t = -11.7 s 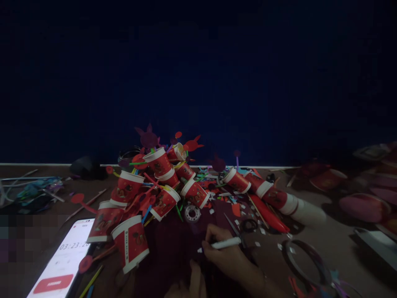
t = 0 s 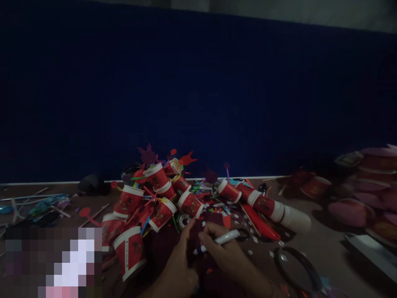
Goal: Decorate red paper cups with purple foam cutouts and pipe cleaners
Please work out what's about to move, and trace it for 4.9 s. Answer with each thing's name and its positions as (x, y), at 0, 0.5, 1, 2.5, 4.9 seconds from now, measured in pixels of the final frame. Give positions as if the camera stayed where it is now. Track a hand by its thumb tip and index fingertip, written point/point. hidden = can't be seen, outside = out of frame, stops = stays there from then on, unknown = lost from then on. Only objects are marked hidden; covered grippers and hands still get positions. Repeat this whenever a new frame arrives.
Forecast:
white marker pen: (225, 238) (227, 265) (231, 248) (213, 223) hidden
purple foam sheet: (180, 252) (180, 252) (185, 250) (190, 218) (197, 214)
left hand: (207, 255)/(196, 220) (198, 268)/(187, 214) (194, 252)/(193, 212) (190, 203)/(189, 204) (190, 196)/(189, 190)
right hand: (199, 232)/(205, 245) (202, 259)/(192, 257) (213, 229)/(215, 250) (249, 208)/(238, 197) unknown

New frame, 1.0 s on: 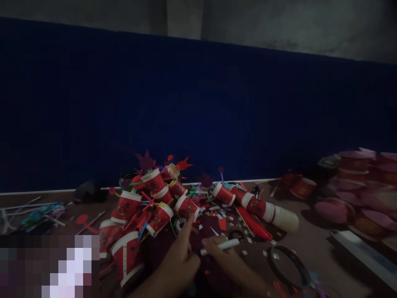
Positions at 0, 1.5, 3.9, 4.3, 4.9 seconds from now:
white marker pen: (225, 245) (208, 223) hidden hidden hidden
purple foam sheet: (183, 252) (187, 220) (193, 216) stops
black-handled scissors: (226, 240) (226, 240) hidden (199, 200) (198, 202)
left hand: (191, 253)/(190, 215) (186, 205)/(186, 206) (186, 198)/(186, 193) stops
right hand: (209, 231)/(211, 251) (242, 209)/(232, 199) unknown

